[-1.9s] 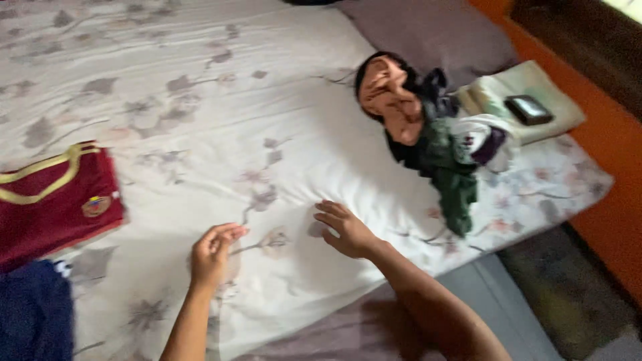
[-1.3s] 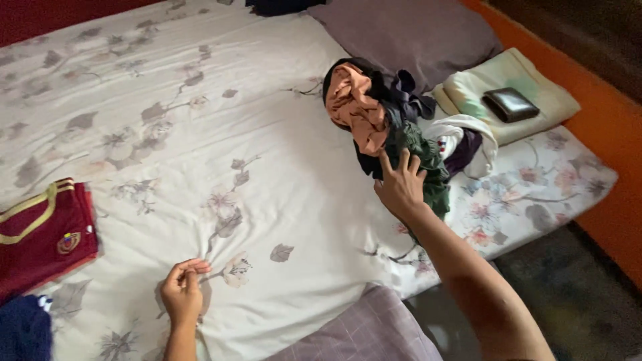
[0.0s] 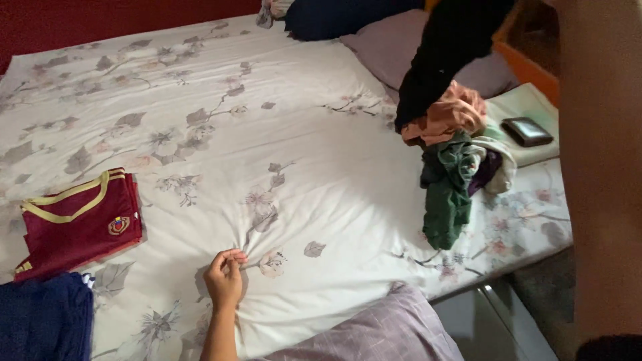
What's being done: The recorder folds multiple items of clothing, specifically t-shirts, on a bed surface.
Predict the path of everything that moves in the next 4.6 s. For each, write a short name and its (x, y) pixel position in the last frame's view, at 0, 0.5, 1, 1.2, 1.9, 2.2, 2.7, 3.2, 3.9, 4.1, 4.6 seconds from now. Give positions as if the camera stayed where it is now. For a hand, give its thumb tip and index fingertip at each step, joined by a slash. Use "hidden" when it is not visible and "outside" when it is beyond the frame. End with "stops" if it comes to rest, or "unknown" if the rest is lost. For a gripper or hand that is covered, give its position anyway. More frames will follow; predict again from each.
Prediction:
black t-shirt: hidden hidden (307, 283) (278, 291) (271, 291) (272, 285) (286, 277) (290, 289) (282, 299) (263, 289) (229, 240)
left hand: (233, 257)/(239, 251) (306, 231)/(285, 205) (164, 320)/(140, 299) (153, 280)/(148, 274) (181, 286)/(175, 289) (161, 299)/(160, 304) (171, 299)/(174, 302) (190, 311)/(180, 314) (192, 293)/(183, 293) (144, 258)/(136, 257) outside

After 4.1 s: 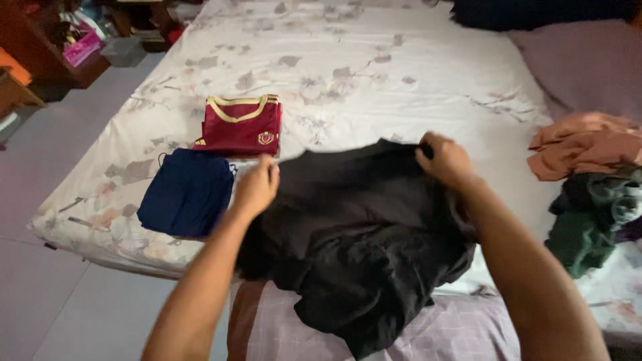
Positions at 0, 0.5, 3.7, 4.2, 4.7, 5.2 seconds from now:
black t-shirt: (356, 236) (400, 166) (422, 68) (532, 180) (376, 151) (379, 159)
left hand: (276, 166)/(269, 163) outside unknown
right hand: (417, 152)/(424, 143) outside unknown

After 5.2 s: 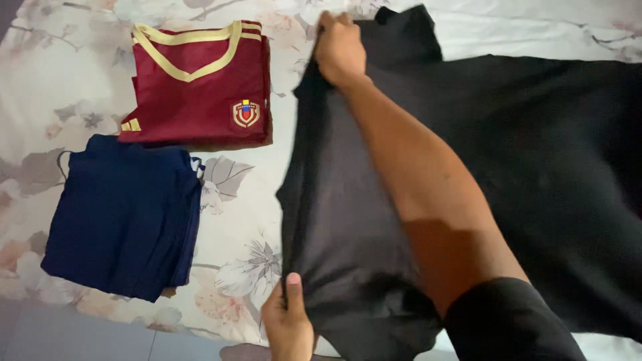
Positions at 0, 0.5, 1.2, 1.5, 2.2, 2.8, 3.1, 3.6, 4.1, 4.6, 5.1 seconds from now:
black t-shirt: (461, 170) (429, 207) (436, 213) (475, 240) (478, 243) (455, 232) (425, 210) (427, 178) (451, 204) (448, 187) (439, 215)
left hand: (294, 275)/(304, 271) (277, 289)/(264, 279) (270, 307)/(256, 310) (274, 315)/(266, 321) (291, 333)/(264, 331) outside outside (528, 191)/(525, 184) (378, 101)/(379, 72) (375, 102)/(384, 91) (388, 132)/(372, 103)
right hand: (327, 34)/(321, 27) (525, 199)/(525, 179) outside outside outside outside (598, 88)/(613, 98) (585, 88)/(630, 61) (422, 152)/(432, 113) (581, 102)/(611, 76) (494, 139)/(521, 104)

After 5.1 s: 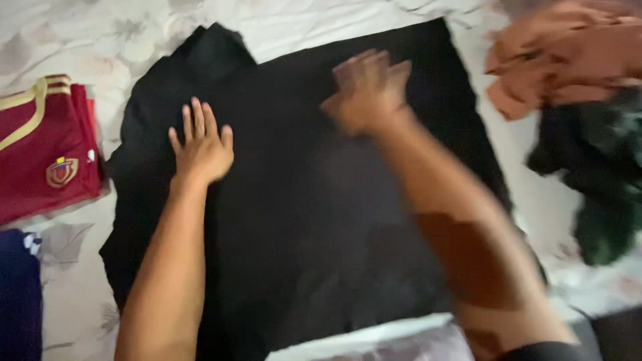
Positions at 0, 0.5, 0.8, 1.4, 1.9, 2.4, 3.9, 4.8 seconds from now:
black t-shirt: (306, 191) (320, 226) (321, 220) (316, 211) (297, 274) (284, 296) (313, 237) (319, 223)
left hand: (226, 128)/(203, 104) (207, 275)/(182, 244) (198, 298)/(170, 269) (181, 323)/(159, 305) outside outside outside/(175, 359) outside
right hand: (328, 105)/(345, 65) (428, 276)/(441, 229) (473, 251)/(499, 207) (475, 244)/(494, 208) outside/(256, 359) outside outside (518, 307)/(511, 282)

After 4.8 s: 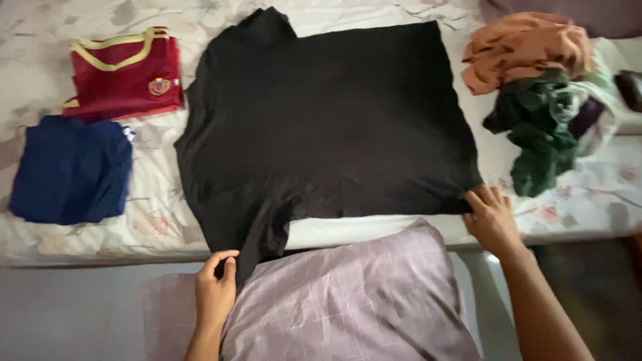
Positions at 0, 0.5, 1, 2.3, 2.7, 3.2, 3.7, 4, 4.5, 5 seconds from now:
black t-shirt: (326, 130) (329, 120) (334, 99) (323, 89) (330, 98) (319, 114) (314, 99) (319, 101) (319, 98) (311, 95)
left hand: (231, 257)/(231, 248) (221, 255)/(226, 254) (162, 164)/(178, 149) (248, 160)/(261, 130) (194, 170)/(226, 144) (190, 205)/(197, 178) (201, 158)/(191, 153) (202, 147)/(186, 140) (204, 102)/(197, 102) (189, 113)/(183, 112)
right hand: (467, 215)/(463, 194) (480, 198)/(476, 192) (481, 130)/(478, 132) (429, 148)/(415, 117) (468, 147)/(439, 121) (445, 163)/(440, 150) (252, 130)/(253, 115) (271, 94)/(283, 103) (272, 97)/(276, 102) (270, 109)/(271, 102)

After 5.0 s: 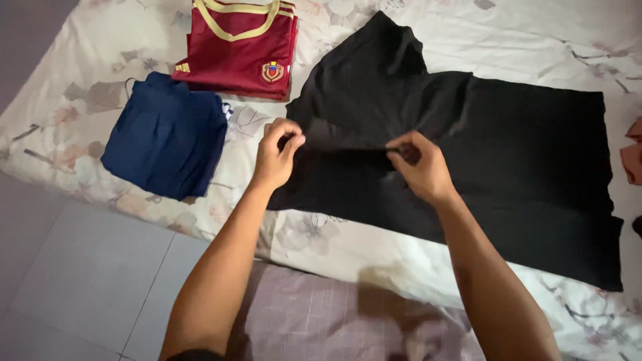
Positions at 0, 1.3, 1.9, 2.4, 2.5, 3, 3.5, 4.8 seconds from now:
black t-shirt: (446, 160) (443, 173) (454, 177) (458, 178) (459, 174) (455, 173) (440, 181) (417, 189)
left hand: (303, 138)/(298, 135) (334, 178)/(328, 175) (329, 178)/(326, 176) (335, 189)/(340, 170) (351, 217)/(364, 195) (305, 229)/(317, 201) (258, 214)/(287, 201) (367, 92)/(374, 71)
right hand: (390, 157)/(392, 149) (575, 239)/(594, 223) (578, 238)/(588, 227) (564, 249)/(582, 218) (535, 266)/(550, 232) (533, 276)/(543, 230) (589, 286)/(563, 243) (571, 133)/(570, 113)

